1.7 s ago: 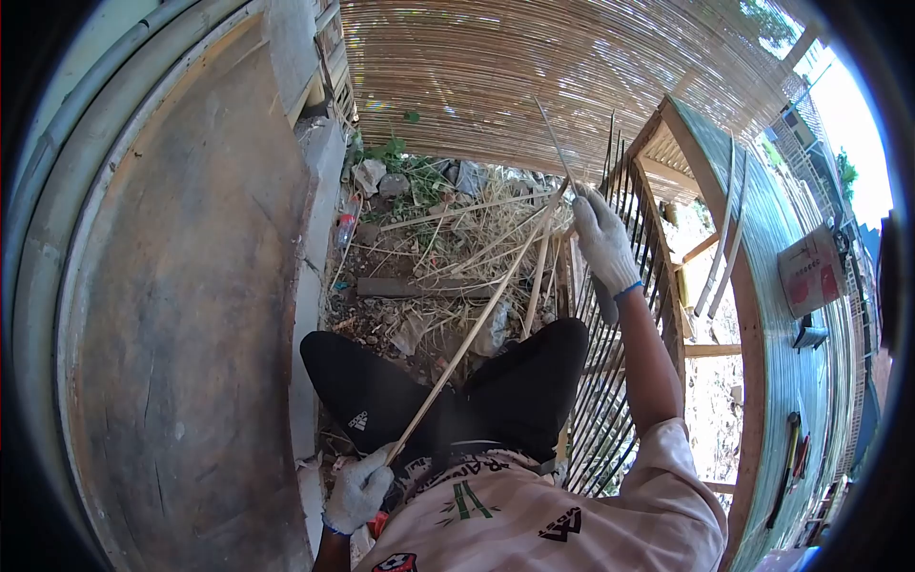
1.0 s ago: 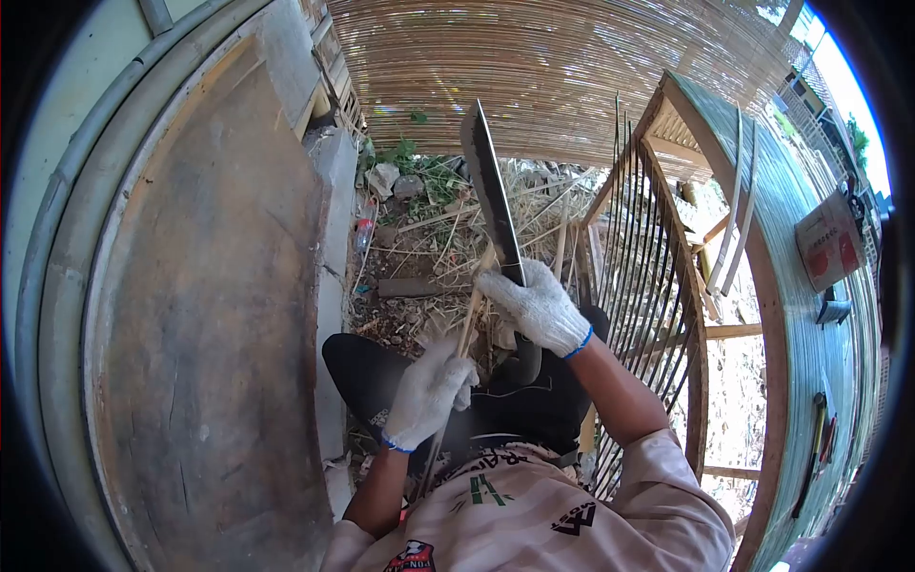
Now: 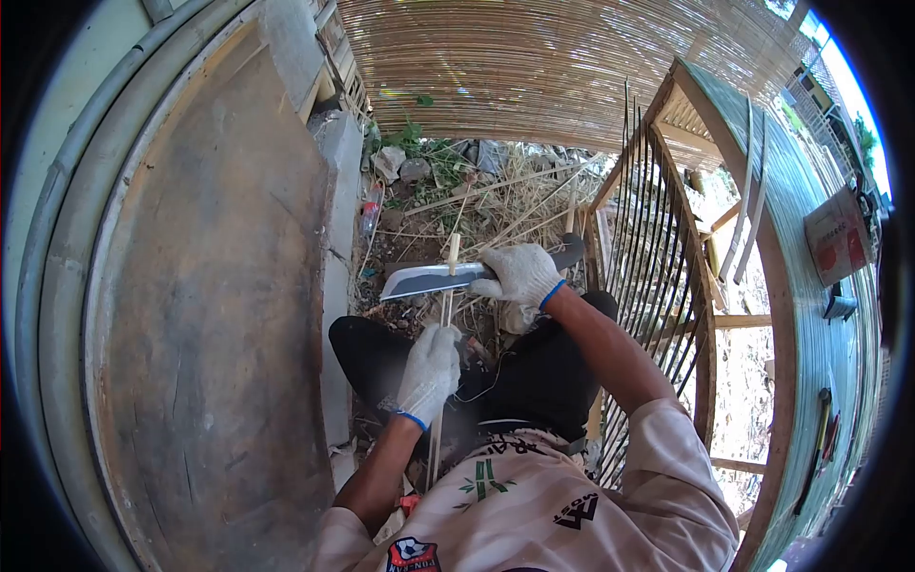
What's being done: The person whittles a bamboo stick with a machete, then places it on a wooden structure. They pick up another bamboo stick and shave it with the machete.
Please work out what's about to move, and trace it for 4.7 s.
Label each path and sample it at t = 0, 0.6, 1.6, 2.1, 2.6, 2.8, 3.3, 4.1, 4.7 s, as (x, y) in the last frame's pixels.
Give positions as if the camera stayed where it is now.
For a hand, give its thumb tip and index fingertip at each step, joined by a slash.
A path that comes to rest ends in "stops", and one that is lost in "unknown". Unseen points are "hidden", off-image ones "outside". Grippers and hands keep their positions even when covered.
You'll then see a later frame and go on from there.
machete: (469, 275) (543, 171) (447, 293) (455, 307) (459, 260) (552, 188) (495, 256) (444, 308) (496, 258)
bamboo stick: (443, 350) (413, 380) (437, 358) (446, 371) (444, 383) (434, 415) (438, 387) stops
left hand: (451, 332)/(461, 339) (413, 382)/(432, 383) (443, 364)/(444, 344) (455, 377)/(461, 361) (449, 393)/(459, 380) (439, 413)/(455, 404) (430, 383)/(459, 376) (443, 383)/(451, 366) (443, 389)/(449, 371)
right hand: (474, 294)/(497, 270) (553, 180)/(558, 211) (475, 319)/(459, 272) (493, 321)/(479, 270) (498, 277)/(493, 238) (557, 220)/(565, 192) (512, 286)/(512, 253) (473, 334)/(464, 290) (520, 290)/(524, 241)

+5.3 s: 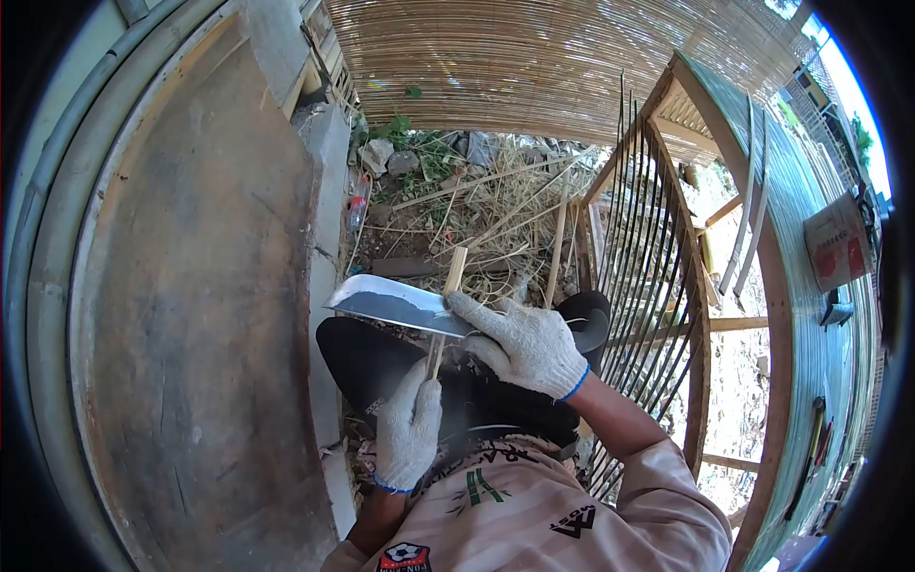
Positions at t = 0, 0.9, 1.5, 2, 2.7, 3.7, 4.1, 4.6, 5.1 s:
machete: (436, 316) (440, 316) (513, 261) (453, 308) (450, 324) (440, 321) (447, 307) (586, 217) (496, 324)
bamboo stick: (430, 379) (435, 389) (434, 398) (440, 396) (437, 388) (431, 393) (429, 395) (410, 406) (392, 347)
left hand: (431, 385)/(429, 358) (437, 397)/(432, 375) (438, 407)/(441, 387) (443, 402)/(448, 383) (441, 391)/(433, 367) (435, 397)/(427, 377) (433, 397)/(426, 377) (413, 408)/(407, 392) (397, 352)/(390, 325)
right hand: (466, 346)/(457, 291) (481, 346)/(468, 290) (534, 292)/(545, 238) (487, 342)/(474, 289) (487, 353)/(480, 297) (475, 350)/(462, 301) (480, 331)/(469, 283) (591, 230)/(568, 248) (505, 314)/(491, 326)

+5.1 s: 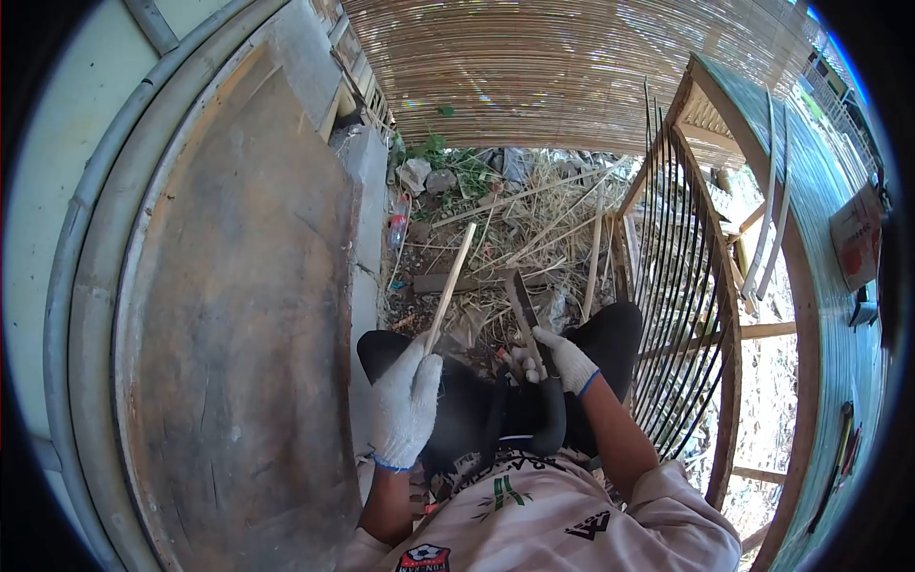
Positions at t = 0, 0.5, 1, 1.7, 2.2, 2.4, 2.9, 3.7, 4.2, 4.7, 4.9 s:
machete: (530, 336) (540, 338) (512, 287) (570, 235) (538, 250) (476, 326) (462, 362) (503, 305) (561, 240) (569, 215) (617, 186)
bamboo stick: (426, 355) (150, 315) (364, 292) (499, 291) (524, 274) (502, 291) (497, 309) (521, 313) (530, 336) (524, 339) (525, 348)
left hand: (431, 359)/(425, 335) (112, 277)/(158, 265) (257, 362)/(256, 340) (411, 407)/(414, 385) (472, 403)/(483, 405) (477, 392)/(488, 393) (484, 395)/(492, 393) (481, 426)/(493, 398) (457, 467)/(470, 437) (430, 487)/(443, 461) (426, 495)/(436, 467)
right hand: (539, 326)/(525, 338) (541, 340)/(530, 350) (493, 296)/(486, 300) (531, 249)/(534, 250) (542, 281)/(544, 257) (514, 352)/(508, 313) (502, 380)/(490, 346) (537, 329)/(533, 295) (577, 265)/(581, 237) (591, 230)/(593, 207) (622, 213)/(626, 192)

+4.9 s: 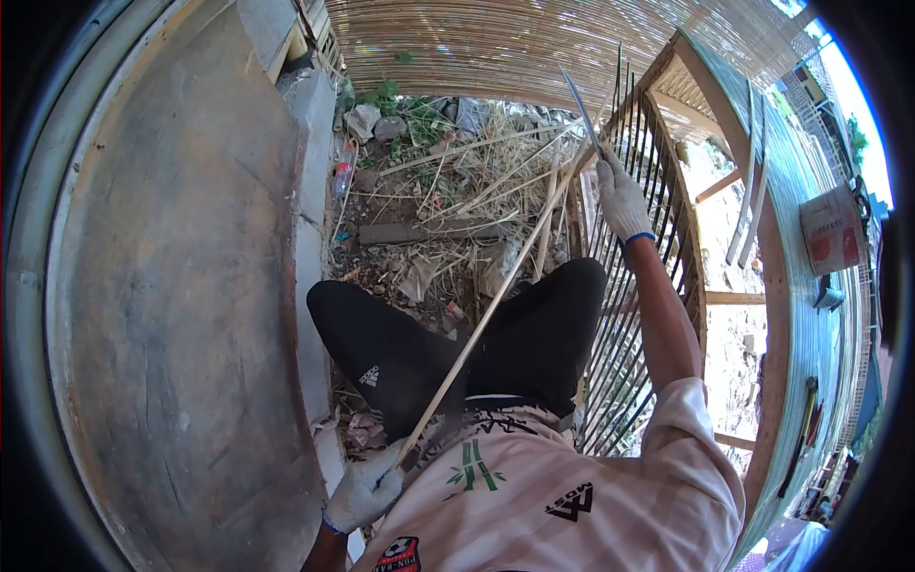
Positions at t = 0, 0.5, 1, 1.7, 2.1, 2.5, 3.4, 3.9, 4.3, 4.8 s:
machete: (593, 140) (433, 325) (475, 230) (579, 150) (594, 153) (569, 137) (442, 277) (543, 181) (500, 214) (466, 235)
bamboo stick: (493, 303) (477, 272) (478, 283) (501, 303) (505, 294) (506, 260) (461, 253) (461, 283) (476, 275) (461, 270)
left hand: (399, 470)/(404, 438) (439, 366)/(447, 327) (422, 404)/(424, 364) (395, 464)/(402, 432) (398, 473)/(405, 445) (463, 354)/(465, 340) (441, 329)/(448, 341) (421, 396)/(429, 408) (431, 384)/(448, 400) (444, 361)/(456, 358)
right hand: (598, 167)/(602, 147) (477, 345)/(458, 301) (511, 265)/(507, 225) (581, 173)/(589, 151) (567, 168)/(586, 148) (543, 159)/(575, 131) (476, 301)/(463, 259) (555, 210)/(562, 181) (490, 252)/(487, 243) (489, 269)/(497, 228)

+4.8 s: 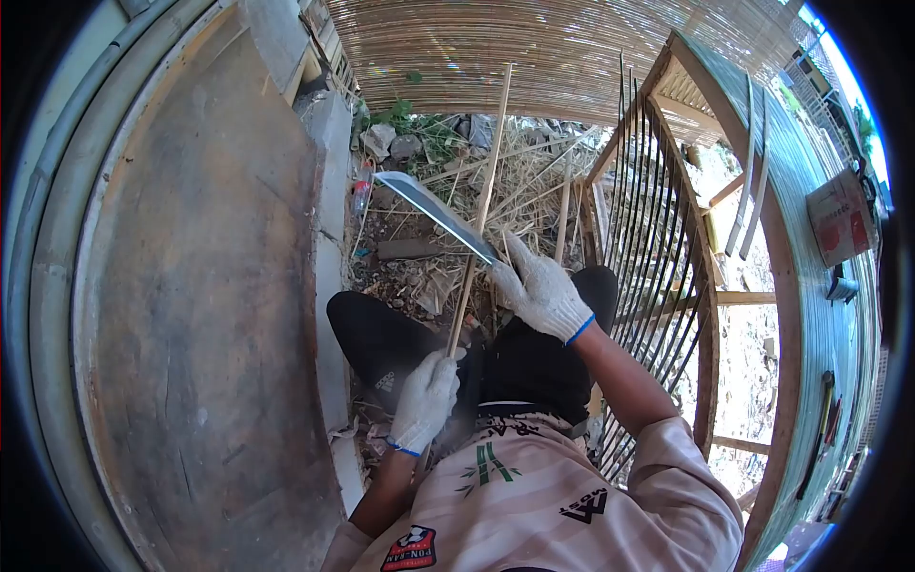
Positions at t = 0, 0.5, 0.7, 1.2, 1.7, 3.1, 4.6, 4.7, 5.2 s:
machete: (472, 242) (430, 324) (434, 310) (469, 236) (525, 200) (434, 329) (504, 202) (495, 217) (458, 255)
bamboo stick: (469, 276) (452, 281) (454, 281) (468, 300) (468, 287) (461, 294) (480, 253) (477, 259) (469, 286)
left hand: (453, 363)/(466, 361) (446, 350)/(456, 344) (445, 359)/(448, 329) (447, 394)/(451, 363) (437, 403)/(446, 375) (443, 386)/(443, 353) (465, 325)/(465, 301) (468, 303)/(466, 277) (462, 327)/(462, 298)
right hand: (493, 273)/(501, 234) (471, 344)/(453, 301) (471, 332)/(455, 291) (503, 264)/(497, 224) (535, 227)/(553, 191) (475, 346)/(457, 301) (485, 255)/(487, 258) (485, 263)/(489, 252) (498, 283)/(486, 236)

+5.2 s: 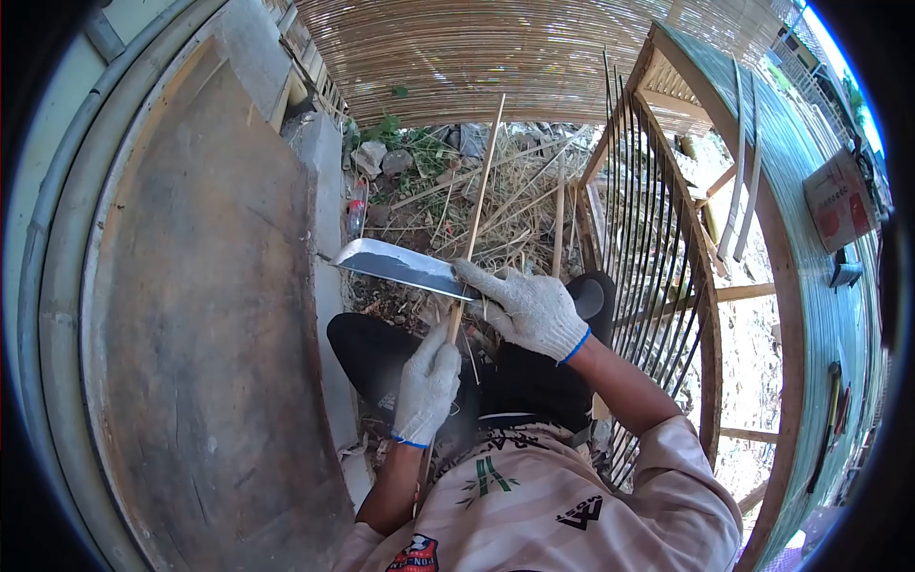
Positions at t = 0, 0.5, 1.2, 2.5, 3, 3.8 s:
machete: (443, 279) (474, 220) (543, 171) (547, 160) (429, 325) (484, 215)
bamboo stick: (457, 307) (466, 324) (457, 341) (455, 344) (446, 330) (460, 352)
left hand: (452, 349)/(452, 320) (446, 403)/(449, 370) (421, 440)/(428, 417) (415, 443)/(433, 426) (424, 396)/(437, 375) (419, 435)/(437, 418)
right hand: (484, 304)/(469, 258) (510, 260)/(497, 215) (546, 201)/(559, 161) (556, 196)/(563, 157) (472, 348)/(448, 301) (520, 250)/(507, 208)

